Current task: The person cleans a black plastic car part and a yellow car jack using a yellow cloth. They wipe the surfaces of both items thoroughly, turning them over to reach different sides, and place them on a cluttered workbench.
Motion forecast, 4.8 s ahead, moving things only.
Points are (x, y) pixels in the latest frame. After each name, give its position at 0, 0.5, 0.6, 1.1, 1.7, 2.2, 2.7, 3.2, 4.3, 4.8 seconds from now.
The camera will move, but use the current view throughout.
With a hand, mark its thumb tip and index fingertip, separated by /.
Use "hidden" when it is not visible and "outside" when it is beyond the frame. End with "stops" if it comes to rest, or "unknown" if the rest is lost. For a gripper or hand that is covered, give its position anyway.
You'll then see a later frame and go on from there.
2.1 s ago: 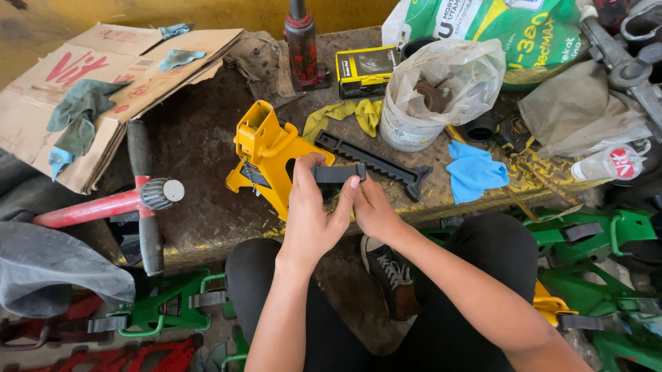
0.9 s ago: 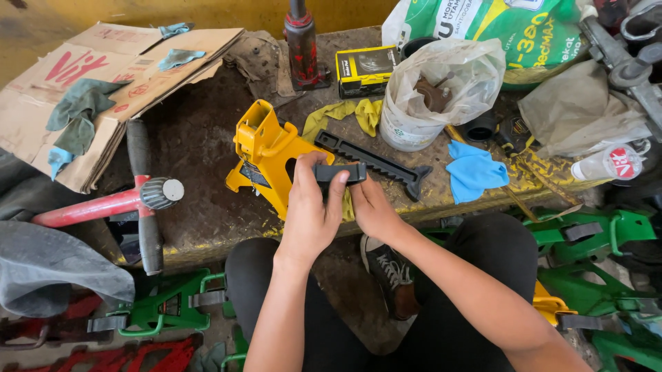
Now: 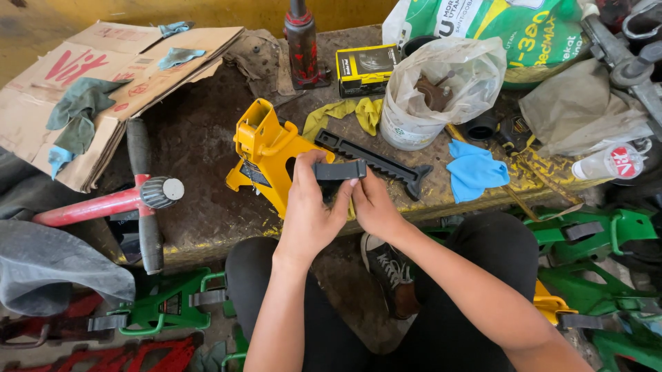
black toothed ratchet bar: (337, 174) (335, 173) (336, 174) (338, 174) (327, 173) (321, 172) stops
yellow cloth: (351, 209) (350, 209) (352, 208) (369, 190) (352, 194) (348, 175) stops
left hand: (351, 182)/(321, 153) (345, 181)/(318, 153) (347, 182)/(319, 152) (347, 182)/(320, 152) (345, 191)/(326, 153) (345, 192)/(323, 153) (343, 193)/(324, 154) stops
right hand: (353, 177)/(346, 173) (355, 179)/(350, 172) (355, 178)/(347, 172) (382, 177)/(374, 166) (347, 200)/(351, 171) (336, 203)/(332, 176) (332, 203)/(331, 169) (334, 202)/(333, 168) stops

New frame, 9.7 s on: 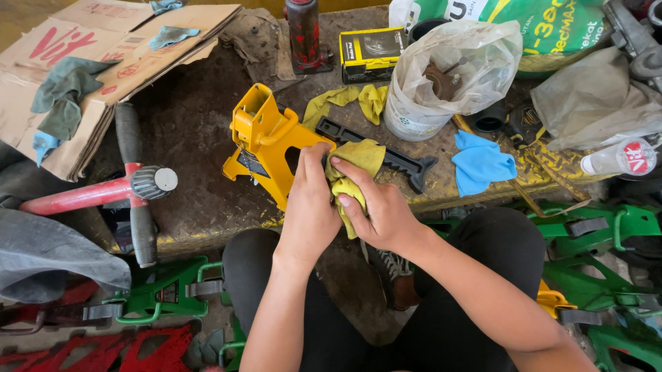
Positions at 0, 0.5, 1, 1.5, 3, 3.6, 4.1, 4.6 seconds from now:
black toothed ratchet bar: (325, 163) (324, 164) (323, 164) (325, 166) (349, 166) (351, 169) (343, 172) (344, 174)
yellow cloth: (354, 170) (353, 171) (351, 175) (352, 175) (386, 155) (389, 160) (380, 167) (384, 167)
left hand: (338, 187)/(326, 144) (338, 188)/(325, 144) (334, 189)/(324, 145) (335, 190)/(324, 146) (343, 179)/(331, 157) (347, 180)/(332, 156) (344, 185)/(328, 155) (356, 194)/(319, 140)
right hand: (341, 197)/(338, 159) (340, 198)/(337, 160) (340, 198)/(336, 161) (341, 198)/(338, 162) (405, 151)/(392, 139) (413, 135)/(377, 154) (362, 168)/(370, 160) (371, 158)/(370, 169)

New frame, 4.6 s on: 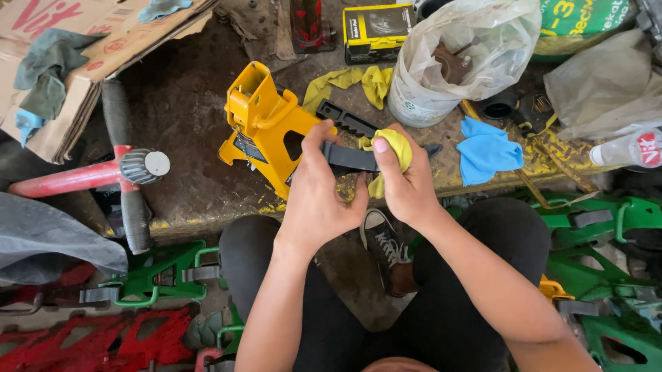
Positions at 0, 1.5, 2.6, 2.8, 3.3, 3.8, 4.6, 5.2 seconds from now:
black toothed ratchet bar: (350, 159) (343, 165) (291, 190) (295, 187) (316, 189) (305, 191) (323, 201) (371, 195)
yellow cloth: (393, 152) (369, 154) (368, 160) (382, 146) (366, 154) (344, 163) (354, 161) (389, 154)
left hand: (362, 180)/(325, 122) (369, 177)/(323, 115) (242, 212)/(245, 163) (259, 203)/(255, 162) (306, 200)/(287, 167) (315, 196)/(292, 165) (351, 200)/(328, 166) (393, 215)/(387, 173)
right hand: (379, 142)/(377, 155) (351, 162)/(354, 160) (362, 160)/(374, 162) (374, 148)/(388, 144) (362, 160)/(369, 146) (345, 167)/(346, 157) (348, 166)/(340, 164) (391, 146)/(393, 163)

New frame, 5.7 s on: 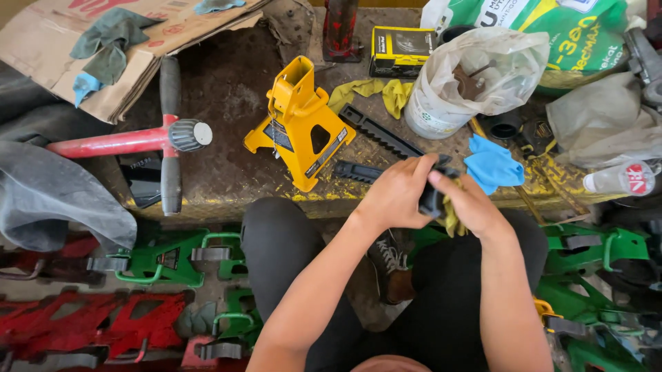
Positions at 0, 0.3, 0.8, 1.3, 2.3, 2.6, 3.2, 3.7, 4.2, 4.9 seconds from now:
black toothed ratchet bar: (398, 181) (409, 174) (400, 179) (418, 157) (274, 196) (304, 235) (288, 240) (308, 243) (242, 207) (221, 151)
yellow cloth: (452, 217) (453, 213) (453, 210) (481, 168) (410, 171) (495, 194) (439, 171) (458, 184) (425, 189) (422, 180)
left hand: (433, 207)/(436, 159) (400, 189)/(399, 163) (384, 181)/(392, 168) (401, 185)/(394, 169) (304, 205)/(306, 175) (332, 234)/(325, 223) (313, 228)/(305, 221) (330, 234)/(323, 225) (256, 192)/(248, 191) (234, 140)/(205, 135)
right hand: (435, 176)/(426, 188) (458, 164)/(446, 171) (439, 169)/(455, 181) (518, 147)/(481, 151) (414, 167)/(420, 167) (508, 188)/(513, 185) (446, 164)/(459, 157) (459, 174)/(457, 183) (428, 179)/(429, 190) (424, 173)/(423, 181)

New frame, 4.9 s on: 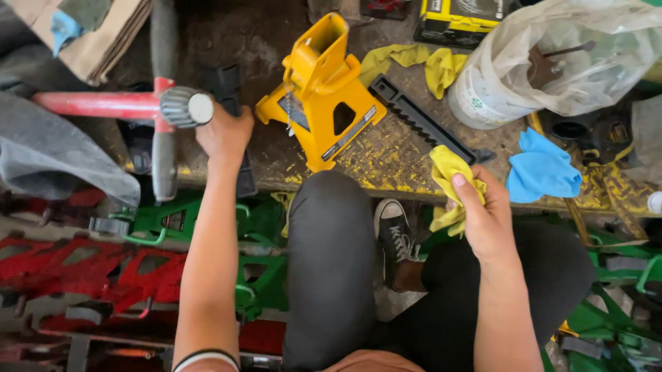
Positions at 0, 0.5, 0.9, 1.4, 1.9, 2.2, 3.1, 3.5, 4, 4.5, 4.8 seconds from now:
yellow cloth: (452, 186) (456, 194) (469, 337) outside (380, 199) (321, 147) (338, 167) (354, 151) (409, 42) (430, 145) (434, 177)
yellow jack stand: (323, 95) (323, 95) (323, 95) (266, 122) (230, 76) (293, 111) (320, 145) (323, 144) (351, 156) (346, 150) (338, 146)
left hand: (244, 107)/(213, 99) (273, 91)/(253, 71) (384, 55)/(338, 38) (191, 28)/(166, 40) (235, 134)/(221, 145) (303, 204)/(293, 215) (305, 222)/(290, 232) (313, 232)/(290, 247) (326, 255)/(310, 265) (312, 236)/(304, 243) (300, 227)/(292, 236)
right hand: (456, 179)/(453, 187) (478, 175)/(459, 180) (501, 338)/(480, 315) outside (410, 141)/(391, 152) (343, 117)/(339, 98) (333, 130)/(326, 134) (346, 116)/(346, 119) (424, 23)/(427, 16) (423, 117)/(424, 119) (423, 161)/(410, 155)

